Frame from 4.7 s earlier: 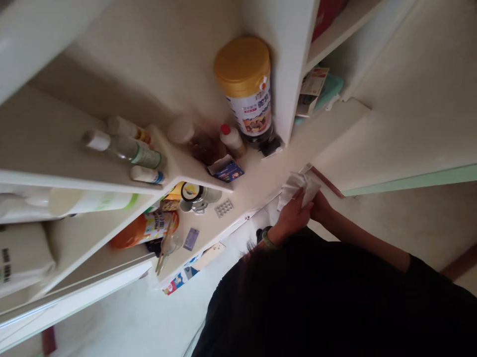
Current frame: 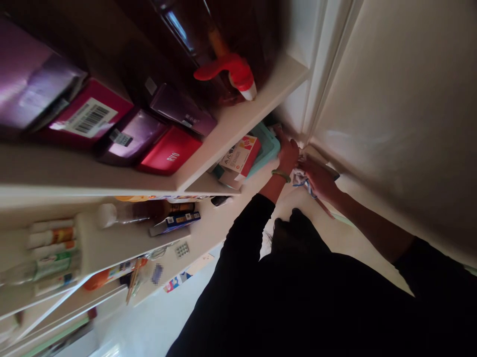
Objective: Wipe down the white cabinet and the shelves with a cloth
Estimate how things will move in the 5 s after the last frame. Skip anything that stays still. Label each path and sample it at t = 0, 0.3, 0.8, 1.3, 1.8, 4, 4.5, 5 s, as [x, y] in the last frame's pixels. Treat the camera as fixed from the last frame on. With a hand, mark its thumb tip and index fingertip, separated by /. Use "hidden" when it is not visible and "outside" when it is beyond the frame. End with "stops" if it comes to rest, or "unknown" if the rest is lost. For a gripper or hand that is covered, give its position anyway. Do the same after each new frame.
grey cloth with blue trim: [301, 176] [300, 176] [304, 179] [306, 167] [308, 166] hidden hidden [274, 206]
cotton swabs: hidden hidden hidden [286, 175] [267, 187] [254, 179] [247, 179] [241, 179]
left hand: [293, 138]/[281, 122] [294, 150]/[285, 130] [290, 156]/[295, 152] [276, 184]/[282, 180] [265, 199]/[269, 200] [254, 186]/[261, 180] unknown
right hand: [306, 177]/[293, 168] [302, 172]/[291, 161] [307, 178]/[292, 174] [306, 170]/[300, 159] [303, 167]/[300, 158] [249, 194]/[227, 188] unknown

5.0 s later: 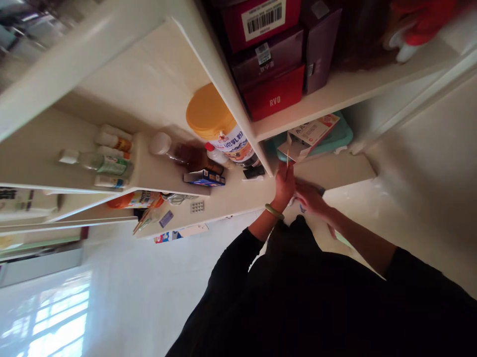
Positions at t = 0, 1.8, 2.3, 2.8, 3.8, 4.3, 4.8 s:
grey cloth with blue trim: [306, 196] [327, 160] [336, 165] [343, 170] [277, 196] [261, 190] [257, 194]
cotton swabs: [288, 158] [292, 136] [295, 171] [280, 177] hidden hidden hidden
teal plastic case: [326, 140] [313, 149] stops
black pouch with white plastic spoon: [253, 172] [253, 172] [253, 172] [253, 172] [257, 177] [236, 190] [228, 189]
left hand: [290, 162]/[295, 164] [299, 140]/[304, 140] [305, 171]/[311, 168] [288, 178]/[295, 172] [254, 185]/[254, 174] [235, 194]/[233, 187] [226, 193]/[223, 186]
right hand: [303, 191]/[292, 186] [326, 145]/[331, 130] unknown

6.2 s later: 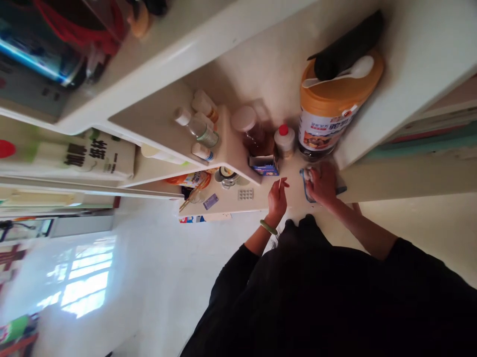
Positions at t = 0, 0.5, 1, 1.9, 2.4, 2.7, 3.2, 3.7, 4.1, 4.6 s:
grey cloth with blue trim: [319, 182] [301, 177] [298, 178] [279, 186] [281, 186] [298, 200] [299, 199] [380, 191] [338, 195] [303, 201]
cotton swabs: [279, 183] [267, 176] [263, 198] [248, 224] [248, 224] [266, 199] [271, 177] [288, 171] [296, 169] [271, 176]
small open blue carton: [265, 166] [264, 166] [265, 187] [251, 207] [251, 205] [269, 185] [273, 170] [291, 165] [298, 163] [299, 165]
left hand: [281, 180]/[287, 181] [267, 176]/[264, 167] [264, 196]/[264, 194] [250, 215]/[251, 217] [251, 212]/[251, 215] [270, 191]/[268, 193] [273, 177]/[273, 175] [289, 170]/[289, 168] [296, 168]/[297, 166] [280, 174]/[285, 176]
right hand: [306, 183]/[309, 171] [291, 179]/[284, 170] [291, 184]/[284, 177] [273, 193]/[264, 190] [267, 192]/[261, 182] [297, 208]/[286, 206] [291, 206]/[281, 203] [363, 193]/[356, 185] [330, 197]/[323, 189] [297, 208]/[287, 208]

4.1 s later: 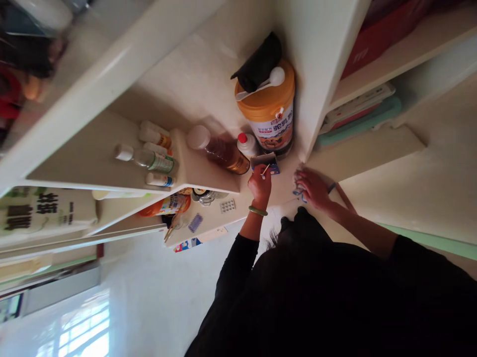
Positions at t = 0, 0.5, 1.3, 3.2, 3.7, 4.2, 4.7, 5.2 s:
grey cloth with blue trim: [310, 184] [282, 198] [266, 196] hidden [253, 212] [291, 204] [329, 212] [321, 182]
cotton swabs: [265, 171] [243, 184] hidden hidden hidden hidden hidden hidden
black pouch with white plastic spoon: [259, 67] [259, 67] [259, 67] [259, 67] [259, 67] [259, 67] [269, 65] [261, 53]
left hand: [265, 170]/[265, 168] [250, 180]/[256, 180] [247, 207]/[250, 205] unknown
right hand: [304, 188]/[296, 183] [278, 206]/[268, 209] [263, 205]/[252, 198] unknown

